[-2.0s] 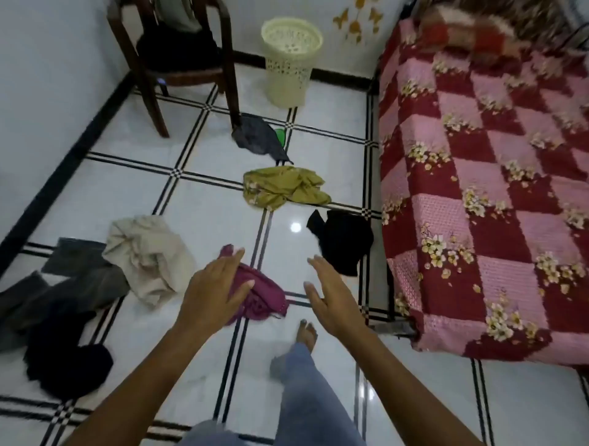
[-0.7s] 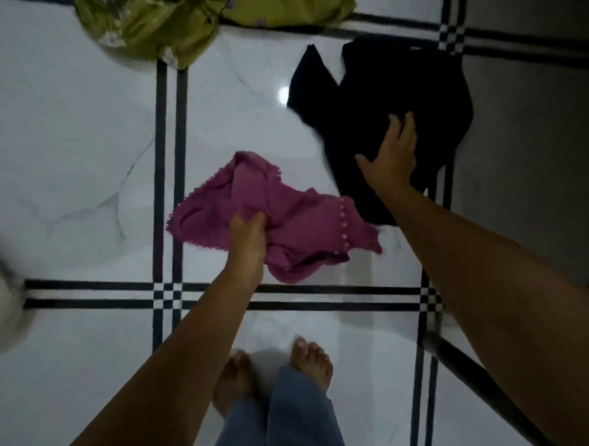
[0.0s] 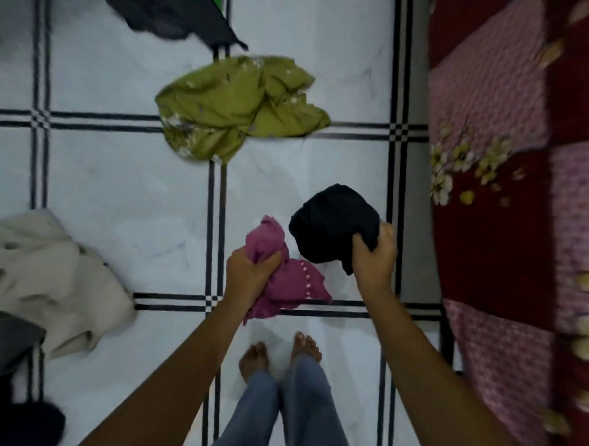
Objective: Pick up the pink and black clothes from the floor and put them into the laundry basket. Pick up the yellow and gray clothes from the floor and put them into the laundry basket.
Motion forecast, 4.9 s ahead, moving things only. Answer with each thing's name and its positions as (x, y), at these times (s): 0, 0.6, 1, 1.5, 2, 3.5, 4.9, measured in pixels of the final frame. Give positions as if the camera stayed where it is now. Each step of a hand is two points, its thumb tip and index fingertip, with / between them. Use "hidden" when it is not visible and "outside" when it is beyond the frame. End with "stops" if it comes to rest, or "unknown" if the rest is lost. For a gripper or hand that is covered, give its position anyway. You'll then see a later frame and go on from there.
pink garment: (281, 271) hidden hidden hidden outside outside hidden
small black garment: (335, 225) hidden hidden hidden outside outside hidden
yellow floral garment: (235, 106) (235, 106) (235, 106) (235, 106) (235, 106) hidden (224, 90)

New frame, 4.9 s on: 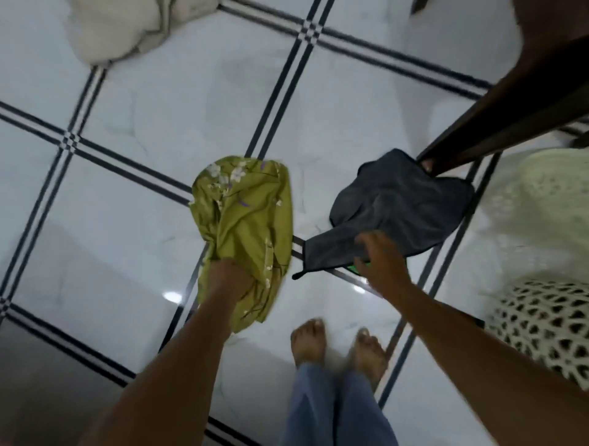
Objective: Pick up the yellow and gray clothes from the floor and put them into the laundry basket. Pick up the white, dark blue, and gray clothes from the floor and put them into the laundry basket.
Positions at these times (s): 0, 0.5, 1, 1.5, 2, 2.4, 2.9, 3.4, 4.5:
yellow floral garment: (245, 235) (255, 231) (569, 226) outside outside outside hidden hidden hidden
gray cloth with green lining: (396, 210) (380, 219) outside outside outside outside hidden hidden hidden
off-white garment: (129, 26) (129, 26) (129, 26) (129, 26) (129, 26) (129, 26) (129, 26) (129, 26) (182, 64)
left hand: (246, 261)/(235, 260) (303, 315)/(302, 310) outside unknown
right hand: (358, 260)/(361, 245) (362, 232)/(376, 224) outside unknown

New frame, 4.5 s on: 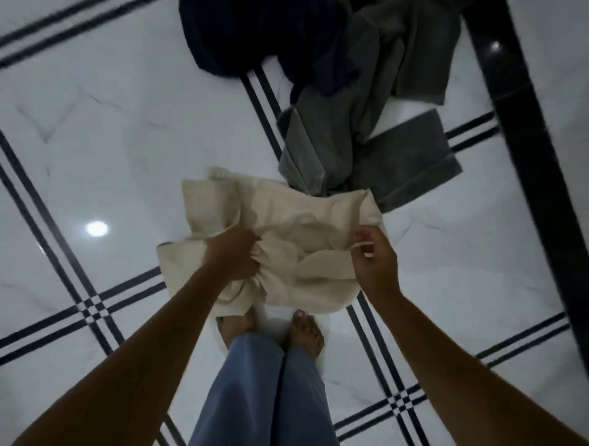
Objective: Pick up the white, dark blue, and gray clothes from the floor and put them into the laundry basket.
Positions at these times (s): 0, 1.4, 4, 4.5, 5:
off-white garment: (276, 244) (267, 204) hidden hidden outside
dark blue garment: (262, 37) (228, 102) hidden hidden outside
dark gray trousers: (368, 101) (368, 101) hidden hidden outside
left hand: (255, 265)/(256, 241) (265, 169)/(242, 133) unknown
right hand: (355, 247)/(352, 231) (304, 82)/(315, 94) unknown

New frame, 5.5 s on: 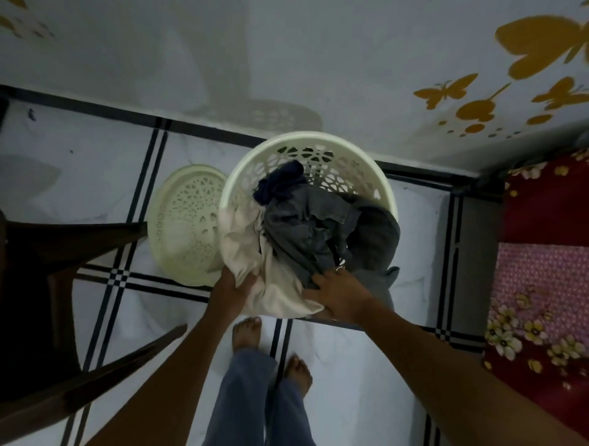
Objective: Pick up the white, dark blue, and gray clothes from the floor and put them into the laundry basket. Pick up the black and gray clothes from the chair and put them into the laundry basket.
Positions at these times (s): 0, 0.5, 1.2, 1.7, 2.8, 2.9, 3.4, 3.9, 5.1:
off-white garment: (258, 267) (279, 294) (320, 262) (298, 265) (277, 298) (276, 297) (229, 323) stops
dark gray trousers: (331, 239) (372, 271) (367, 291) (363, 300) (329, 300) (327, 304) (271, 365) stops
left hand: (260, 271)/(240, 260) (284, 349)/(270, 337) (321, 213)/(316, 202) (283, 306)/(269, 299) (266, 340)/(284, 312) (267, 340)/(277, 315) outside/(36, 439) outside outside
right hand: (308, 314)/(308, 297) (319, 250)/(312, 262) (367, 287)/(377, 294) (370, 297)/(378, 313) (311, 335)/(310, 308) (316, 335)/(312, 318) (157, 414)/(132, 409) outside outside

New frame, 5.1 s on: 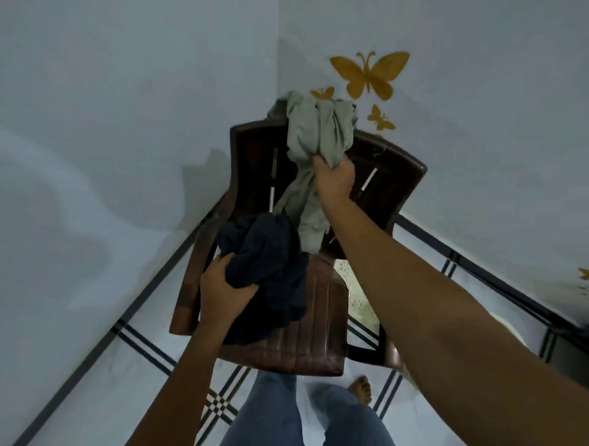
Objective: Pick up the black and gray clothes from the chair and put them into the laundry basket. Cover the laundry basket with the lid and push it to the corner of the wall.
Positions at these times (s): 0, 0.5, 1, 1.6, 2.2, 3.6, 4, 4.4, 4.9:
large black garment: (262, 271) (453, 241) outside (496, 372) (435, 363) (447, 365) (447, 365) hidden hidden
light gray-green garment: (315, 152) outside outside (556, 386) (463, 348) (474, 352) (474, 352) hidden hidden
cream perforated basket lid: (354, 290) (354, 290) (354, 290) (354, 290) (354, 290) (373, 281) (413, 287) (500, 348) (506, 377)
left hand: (258, 274)/(249, 268) (413, 250)/(393, 211) outside (509, 362)/(487, 353) (439, 365)/(441, 336) (368, 350)/(360, 350) (380, 348)/(375, 348) (438, 334)/(439, 343) (481, 361)/(447, 353)
right hand: (316, 159)/(321, 155) outside outside (580, 383)/(565, 371) (446, 359)/(455, 341) (359, 333)/(358, 321) (411, 324)/(411, 304) (549, 411)/(582, 410) (531, 428)/(548, 435)

